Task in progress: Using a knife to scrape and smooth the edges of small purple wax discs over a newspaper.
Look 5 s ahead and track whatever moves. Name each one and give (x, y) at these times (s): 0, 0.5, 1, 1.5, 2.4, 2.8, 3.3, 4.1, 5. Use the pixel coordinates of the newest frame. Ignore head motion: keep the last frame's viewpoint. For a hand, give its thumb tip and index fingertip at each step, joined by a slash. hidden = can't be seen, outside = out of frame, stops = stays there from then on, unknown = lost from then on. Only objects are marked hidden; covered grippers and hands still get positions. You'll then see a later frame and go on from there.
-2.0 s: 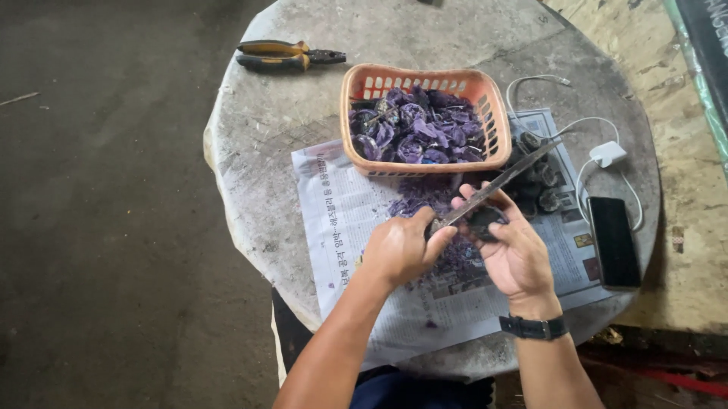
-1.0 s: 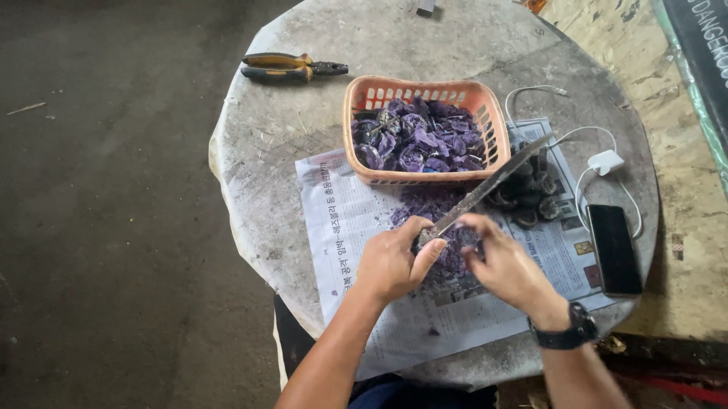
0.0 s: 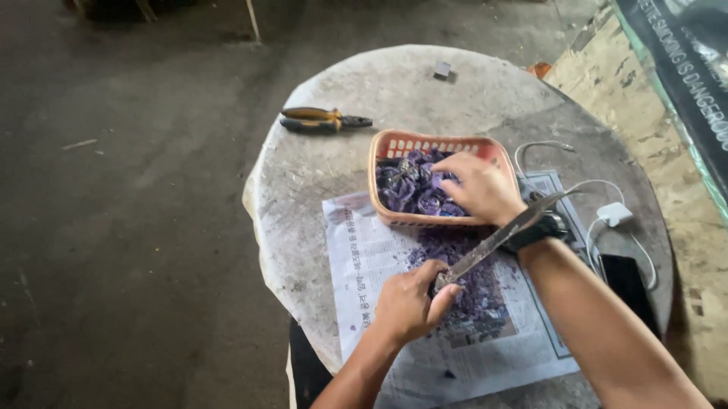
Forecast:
long metal knife: (489, 245) (481, 248) (474, 242) (489, 255) (498, 263) (493, 268) (508, 272) (515, 275) (466, 234)
dark wax disc: hidden hidden (480, 170) (510, 216) (500, 241) (506, 253) (522, 268) (516, 259) (510, 264)
left hand: (455, 287)/(445, 268) (449, 290)/(440, 272) (447, 288)/(438, 269) (455, 297)/(445, 277) (463, 300)/(450, 281) (468, 295)/(447, 286) (476, 297)/(452, 284) (477, 302)/(459, 289) (454, 273)/(441, 266)
right hand: (442, 181)/(433, 169) (422, 179)/(420, 164) (470, 167)/(475, 152) (547, 204)/(506, 200) (570, 239)/(512, 230) (566, 237)/(514, 237) (577, 255)/(529, 247) (587, 257)/(524, 232) (529, 252)/(502, 250)

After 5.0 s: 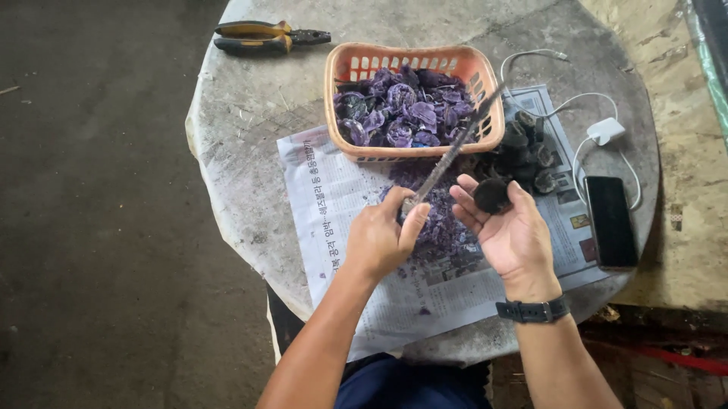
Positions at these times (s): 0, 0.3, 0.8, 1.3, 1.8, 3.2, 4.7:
long metal knife: (441, 166) (489, 199) (431, 156) (417, 151) (416, 153) (495, 196) (492, 194)
dark wax disc: (491, 195) (483, 185) (552, 112) hidden hidden hidden hidden
purple-coated dark wax disc: hidden hidden hidden hidden (429, 71) (496, 178) (477, 185)
left hand: (429, 211)/(415, 203) (449, 237)/(431, 221) (412, 204)/(407, 206) (406, 209)/(401, 197) (405, 211)/(401, 200) (446, 239)/(431, 226) (452, 235)/(430, 220)
right hand: (513, 181)/(483, 181) (506, 187)/(476, 175) (539, 118)/(553, 89) (411, 91)/(401, 80) (425, 82)/(443, 65) (562, 176)/(495, 152) (547, 182)/(484, 159)

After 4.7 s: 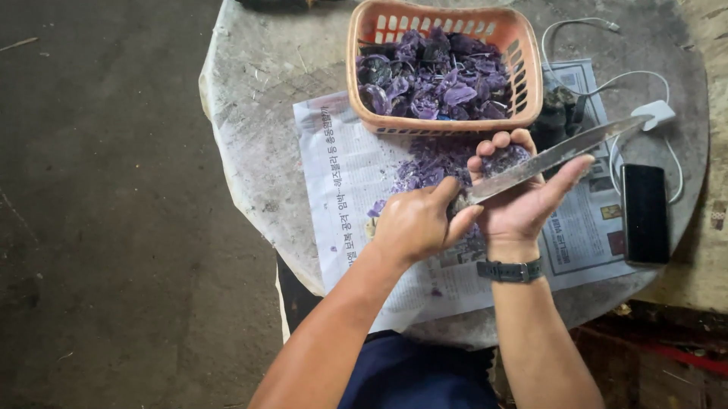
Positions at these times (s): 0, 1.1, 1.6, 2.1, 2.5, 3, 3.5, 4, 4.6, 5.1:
long metal knife: (521, 173) (517, 166) (527, 186) (523, 171) (492, 158) (511, 172) (515, 182) (538, 170) (522, 186) (510, 169)
purple-coated dark wax disc: (506, 161) (521, 182) (515, 172) (526, 170) (520, 171) (513, 159) (508, 163) (527, 183) (522, 186) (522, 187)
left hand: (473, 214)/(450, 196) (477, 204)/(448, 191) (477, 225)/(446, 213) (482, 211)/(453, 204) (472, 203)/(446, 194) (468, 219)/(452, 198) (474, 220)/(446, 208) (487, 213)/(459, 204) (475, 224)/(451, 210) (473, 212)/(450, 198)
right hand: (587, 162)/(517, 133) (579, 154)/(510, 140) (591, 163)/(523, 142) (587, 143)/(507, 141) (575, 145)/(518, 145) (546, 139)/(510, 134) (596, 165)/(511, 151) (590, 156)/(531, 151) (596, 167)/(524, 142) (561, 154)/(520, 139)

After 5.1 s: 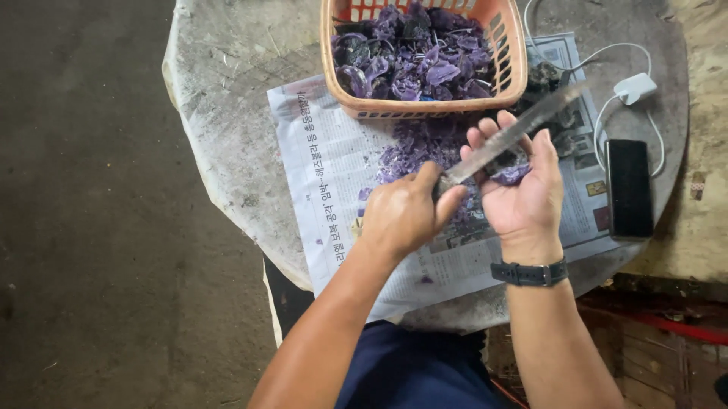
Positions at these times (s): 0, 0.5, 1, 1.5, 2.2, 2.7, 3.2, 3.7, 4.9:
long metal knife: (494, 148) (497, 145) (511, 157) (517, 172) (521, 168) (525, 165) (517, 163) (521, 165) (512, 154)
purple-coated dark wax disc: (507, 166) (498, 167) (504, 141) (499, 147) (512, 146) (515, 146) (514, 153) (512, 152) (504, 143)
left hand: (459, 194)/(435, 181) (452, 203)/(437, 179) (457, 207)/(437, 189) (462, 218)/(440, 197) (459, 216)/(441, 192) (464, 213)/(442, 192) (462, 206)/(439, 193) (463, 208)/(435, 195) (461, 205)/(443, 185)
right hand: (544, 130)/(503, 116) (525, 133)/(511, 117) (525, 137)/(512, 109) (554, 127)/(505, 108) (582, 125)/(517, 119) (584, 126)/(521, 118) (583, 130)/(520, 120) (592, 122)/(511, 110) (527, 138)/(505, 109)

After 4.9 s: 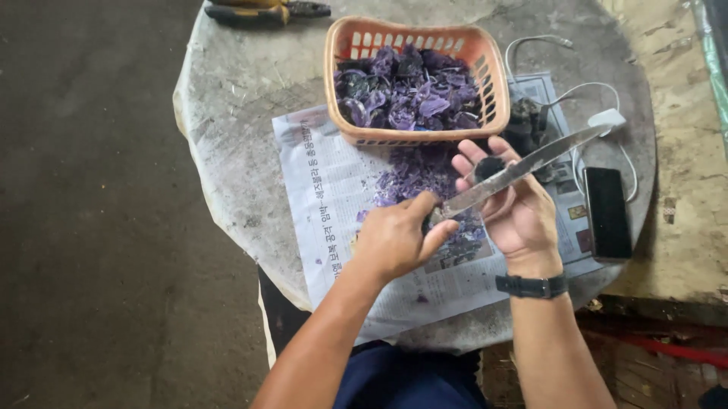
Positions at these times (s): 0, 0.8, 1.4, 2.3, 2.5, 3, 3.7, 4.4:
long metal knife: (498, 181) (488, 175) (496, 194) (459, 164) (493, 181) (471, 183) (468, 173) (492, 191)
purple-coated dark wax disc: (490, 170) (505, 176) (506, 174) (548, 141) hidden hidden hidden hidden
purple-coated dark wax disc: hidden hidden hidden hidden hidden hidden (503, 160) (492, 178)
left hand: (452, 226)/(436, 208) (450, 226)/(434, 206) (459, 232)/(442, 211) (442, 214)/(423, 195) (458, 227)/(434, 206) (433, 237)/(416, 209) (437, 226)/(423, 203) (451, 233)/(435, 212)
right hand: (511, 167)/(491, 141) (524, 149)/(498, 155) (572, 163)/(498, 148) (579, 118)/(547, 123) (526, 107)/(522, 93) (357, 85)/(361, 73) (517, 149)/(514, 139) (528, 170)/(503, 162)

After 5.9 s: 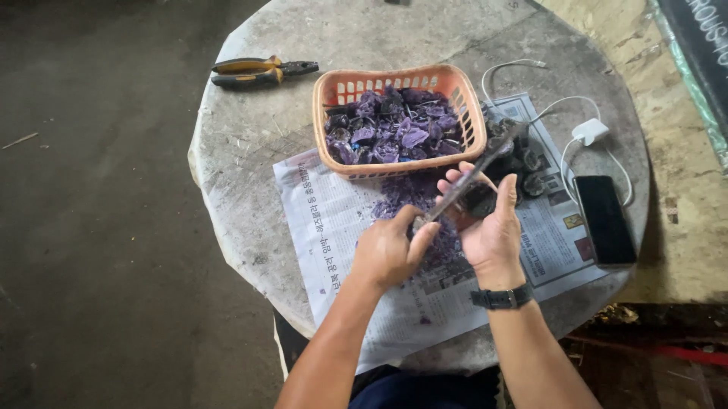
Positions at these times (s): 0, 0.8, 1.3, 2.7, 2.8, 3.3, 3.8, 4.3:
long metal knife: (460, 187) (473, 197) (467, 189) (483, 200) (482, 200) (456, 179) (466, 197) (450, 180)
purple-coated dark wax disc: (479, 200) (475, 210) (468, 190) (477, 186) (478, 187) (486, 204) (480, 208) (487, 215)
left hand: (435, 229)/(423, 220) (445, 238)/(425, 224) (442, 235)/(421, 220) (443, 242)/(425, 232) (444, 242)/(424, 233) (433, 227)/(417, 217) (443, 237)/(423, 225) (429, 230)/(415, 219)
right hand: (519, 174)/(464, 167) (504, 178)/(469, 175) (485, 180)/(476, 167) (534, 178)/(475, 168) (535, 175)/(477, 172) (531, 179)/(485, 167) (483, 206)/(476, 162) (481, 183)/(485, 188)

